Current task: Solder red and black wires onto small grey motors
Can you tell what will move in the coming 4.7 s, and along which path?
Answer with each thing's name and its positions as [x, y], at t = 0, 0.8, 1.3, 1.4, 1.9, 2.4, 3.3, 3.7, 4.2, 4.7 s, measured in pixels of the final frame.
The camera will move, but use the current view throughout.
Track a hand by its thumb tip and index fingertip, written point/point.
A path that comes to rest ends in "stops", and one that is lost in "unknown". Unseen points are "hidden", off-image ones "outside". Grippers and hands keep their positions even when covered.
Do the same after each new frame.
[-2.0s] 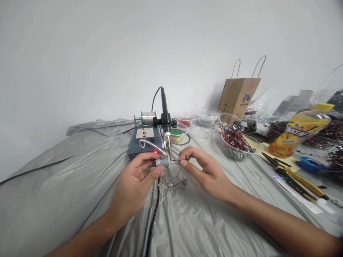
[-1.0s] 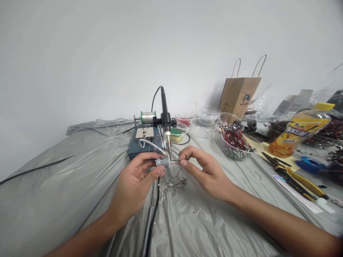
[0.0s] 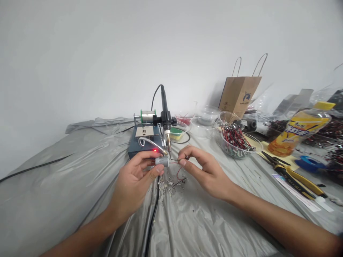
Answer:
small grey motor: [162, 163] [162, 163] [161, 162] [161, 162] [162, 164] [162, 165] [163, 181] [179, 250] outside outside
red and black wire harness: [178, 171] [178, 171] [178, 171] [178, 171] [179, 171] [179, 172] [199, 178] [241, 226] [240, 246] outside
left hand: [162, 164]/[158, 155] [162, 164]/[158, 156] [162, 164]/[158, 155] [162, 165]/[158, 156] [162, 167]/[159, 157] [163, 167]/[160, 159] [164, 188]/[156, 174] outside/[160, 227] outside outside
right hand: [181, 159]/[181, 163] [181, 158]/[180, 162] [181, 159]/[181, 163] [181, 159]/[181, 163] [179, 163]/[179, 165] [181, 164]/[178, 167] [218, 171]/[208, 162] outside outside unknown

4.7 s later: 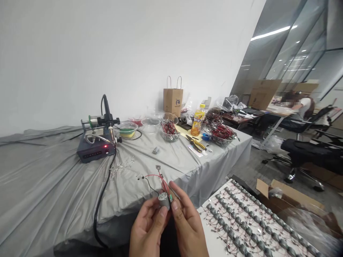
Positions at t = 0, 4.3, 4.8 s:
right hand: [175, 202]/[170, 184] [130, 137]/[131, 140] [134, 117]/[137, 117]

